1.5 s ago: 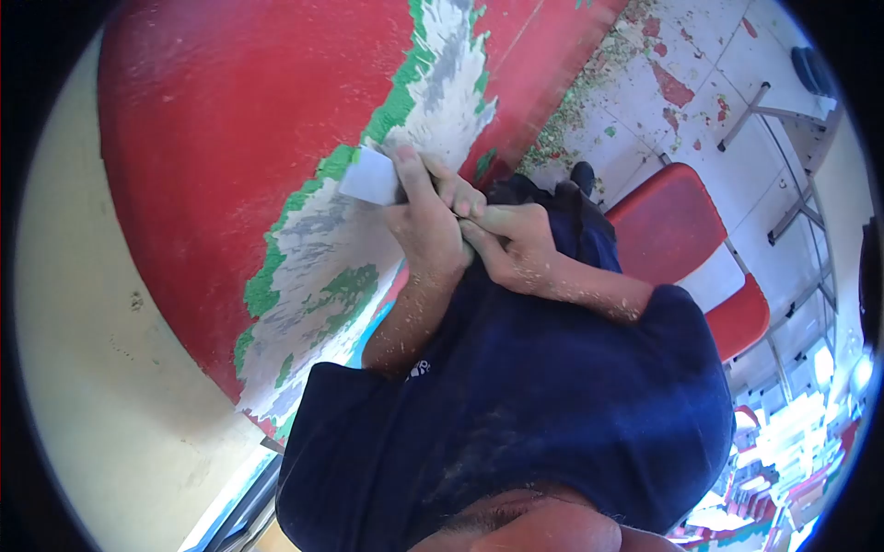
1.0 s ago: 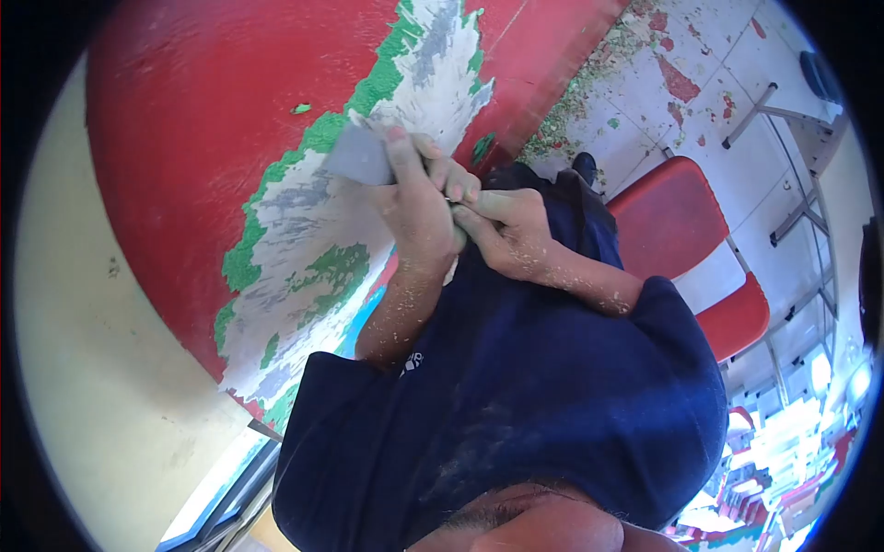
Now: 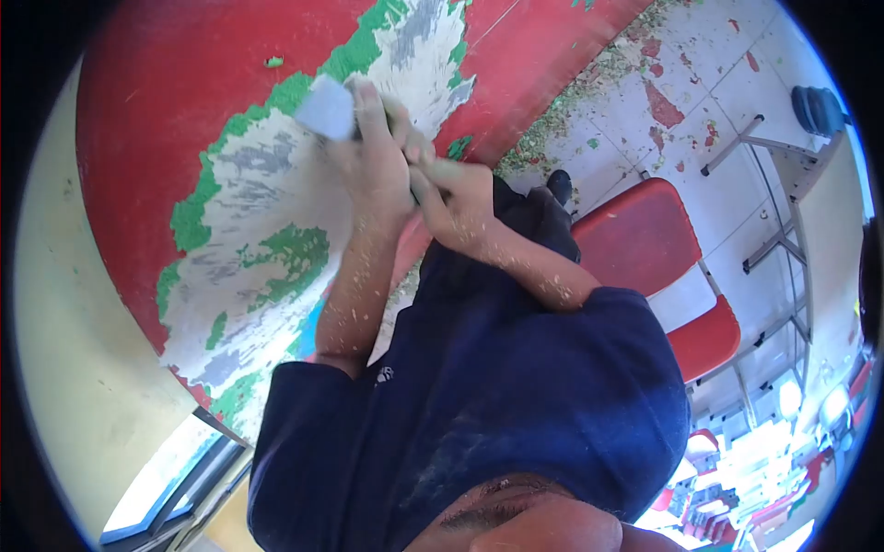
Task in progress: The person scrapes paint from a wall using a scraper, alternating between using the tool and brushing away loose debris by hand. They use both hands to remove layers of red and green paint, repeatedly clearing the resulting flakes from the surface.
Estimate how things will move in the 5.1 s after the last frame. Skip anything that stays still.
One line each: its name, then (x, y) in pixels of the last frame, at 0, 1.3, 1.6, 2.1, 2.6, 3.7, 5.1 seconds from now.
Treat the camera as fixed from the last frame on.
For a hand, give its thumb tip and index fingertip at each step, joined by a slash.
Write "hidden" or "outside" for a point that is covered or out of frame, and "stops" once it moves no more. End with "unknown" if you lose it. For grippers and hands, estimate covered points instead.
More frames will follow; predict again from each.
metal paint scraper with pale green handle: (352, 124) (406, 91) (654, 117) (720, 286) (654, 424) (604, 430) (421, 150)
left hand: (368, 92)/(396, 126) (421, 115)/(442, 107) (407, 133)/(373, 79) (512, 154)/(512, 134) (482, 216)/(487, 197) (460, 183)/(445, 133) (368, 72)/(426, 75)
right hand: (412, 182)/(416, 178) (457, 145)/(445, 111) (666, 154)/(656, 113) (708, 323)/(730, 280) (633, 438)/(658, 418) (585, 440)/(611, 426) (550, 173)/(536, 158)

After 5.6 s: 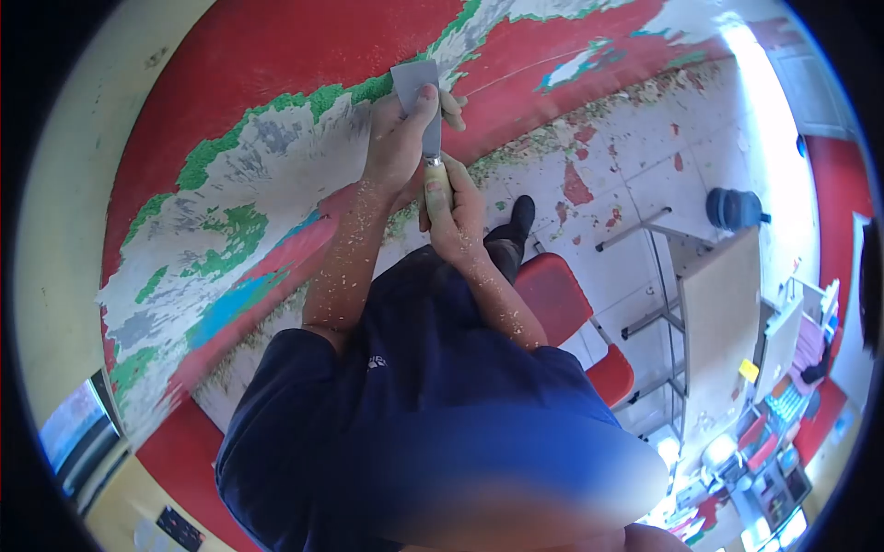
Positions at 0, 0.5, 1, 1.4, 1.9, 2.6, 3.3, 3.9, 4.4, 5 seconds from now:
metal paint scraper with pale green handle: (430, 138) (418, 114) (412, 127) (414, 96) (421, 111) (435, 108) (434, 107) (429, 105) (417, 100) (407, 85)
left hand: (429, 85)/(451, 107) (424, 79)/(438, 117) (412, 90)/(434, 122) (419, 74)/(437, 110) (428, 81)/(441, 117) (437, 86)/(457, 122) (429, 83)/(455, 117) (415, 90)/(449, 117) (413, 88)/(439, 122) (409, 80)/(436, 112)
right hand: (429, 186)/(431, 154) (421, 166)/(436, 132) (421, 171)/(429, 137) (420, 157)/(430, 120) (436, 153)/(436, 128) (454, 158)/(448, 144) (458, 143)/(450, 130) (456, 142)/(445, 124) (448, 146)/(438, 120) (446, 137)/(433, 111)

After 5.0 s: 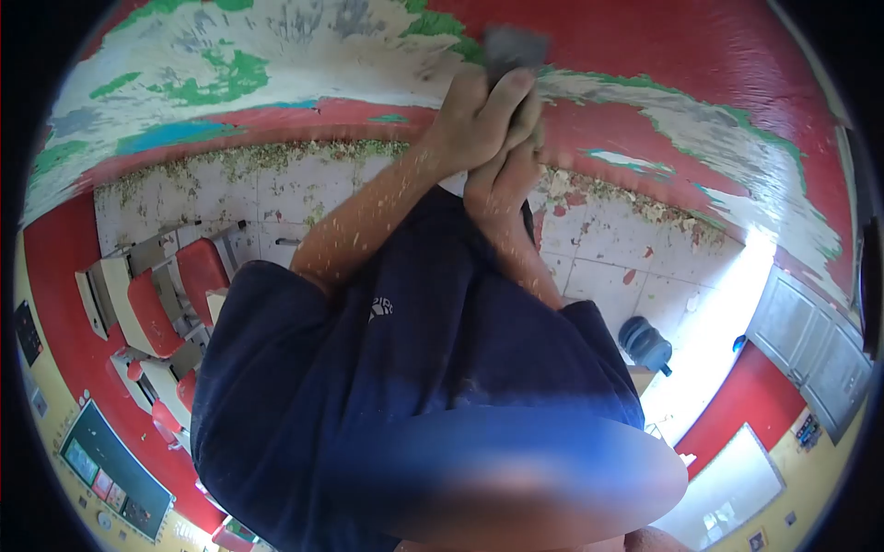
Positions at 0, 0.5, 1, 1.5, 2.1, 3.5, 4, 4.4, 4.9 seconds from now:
metal paint scraper with pale green handle: (512, 77) (529, 81) (532, 111) (513, 119) (484, 99) (476, 101) (481, 99) (490, 73) (516, 94)
left hand: (525, 80)/(515, 125) (541, 81)/(524, 135) (547, 106)/(532, 151) (530, 105)/(524, 150) (508, 85)/(506, 135) (503, 92)/(498, 139) (508, 81)/(499, 121) (531, 77)/(514, 120) (548, 89)/(528, 136)
right hand: (496, 146)/(505, 114) (501, 148)/(504, 127) (512, 165)/(507, 158) (501, 171)/(500, 163) (479, 164)/(484, 143) (472, 164)/(482, 136) (476, 156)/(491, 129) (480, 149)/(492, 117) (506, 150)/(521, 117)

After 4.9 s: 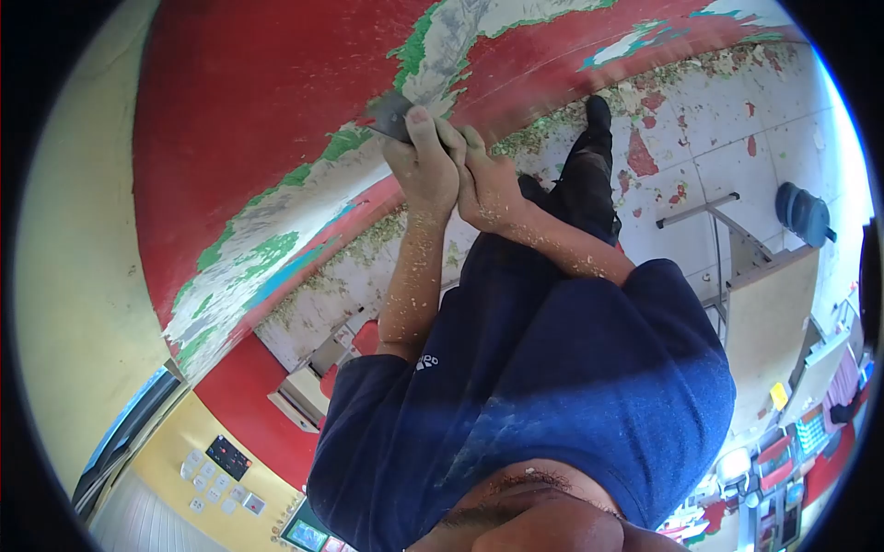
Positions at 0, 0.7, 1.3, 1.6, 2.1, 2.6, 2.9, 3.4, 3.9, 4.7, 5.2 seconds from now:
metal paint scraper with pale green handle: (409, 130) (418, 128) (427, 136) (458, 153) (475, 101) (448, 125) (424, 126) (428, 142) (363, 179) (354, 198) (363, 195)
left hand: (412, 110)/(446, 152) (419, 104)/(455, 144) (435, 122)/(465, 159) (381, 163)/(407, 156) (442, 112)/(485, 99) (428, 112)/(476, 123) (420, 121)/(460, 124) (415, 143)/(456, 149) (346, 180)/(381, 176) (338, 192)/(362, 186) (354, 177)/(379, 198)
right hand: (457, 167)/(444, 131) (467, 166)/(456, 140) (472, 180)/(467, 157) (500, 187)/(487, 164) (515, 158)/(500, 130) (486, 157)/(463, 111) (456, 166)/(432, 114) (483, 176)/(454, 140) (419, 217)/(402, 191) (388, 242)/(383, 205) (388, 236)/(385, 221)

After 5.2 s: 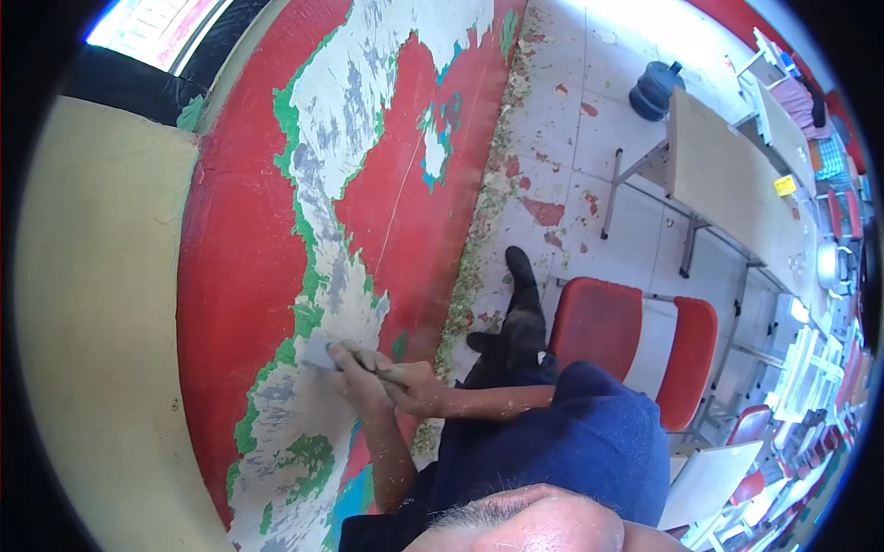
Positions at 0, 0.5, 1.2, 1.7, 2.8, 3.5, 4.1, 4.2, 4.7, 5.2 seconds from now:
metal paint scraper with pale green handle: (345, 359) (341, 358) (330, 356) (329, 344) (333, 295) (333, 281) (309, 299) (342, 324) (345, 352) (334, 357)
left hand: (329, 345)/(355, 351) (334, 342)/(356, 350) (315, 332)/(342, 345) (317, 321)/(345, 334) (331, 279)/(360, 295) (331, 257)/(359, 274) (312, 280)/(346, 293) (329, 298)/(360, 311) (334, 338)/(365, 346) (318, 338)/(348, 346)
right hand: (385, 383)/(375, 373) (381, 383)/(372, 374) (371, 379)/(359, 370) (372, 365)/(363, 357) (380, 327)/(363, 308) (383, 303)/(365, 286) (371, 321)/(352, 304) (386, 337)/(367, 321) (393, 366)/(377, 355) (378, 368)/(360, 357)

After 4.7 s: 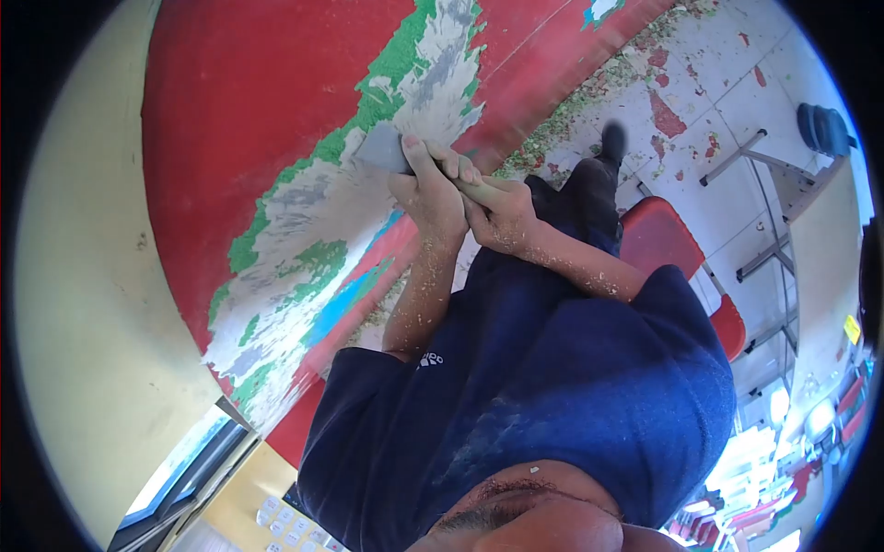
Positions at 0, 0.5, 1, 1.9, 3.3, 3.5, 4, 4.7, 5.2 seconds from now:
metal paint scraper with pale green handle: (412, 163) (395, 167) (364, 154) (387, 143) (413, 110) (419, 124) (423, 147) (432, 127) (481, 114)
left hand: (405, 142)/(442, 166) (383, 139)/(420, 161) (360, 127)/(402, 155) (387, 120)/(420, 154) (410, 81)/(452, 122) (408, 85)/(450, 123) (412, 119)/(451, 143) (420, 102)/(463, 129) (385, 76)/(435, 94)
right hand: (463, 201)/(450, 181) (445, 198)/(429, 177) (435, 197)/(412, 170) (448, 192)/(429, 163) (479, 158)/(455, 130) (481, 165)/(458, 135) (486, 182)/(464, 157) (497, 163)/(475, 144) (485, 132)/(457, 110)

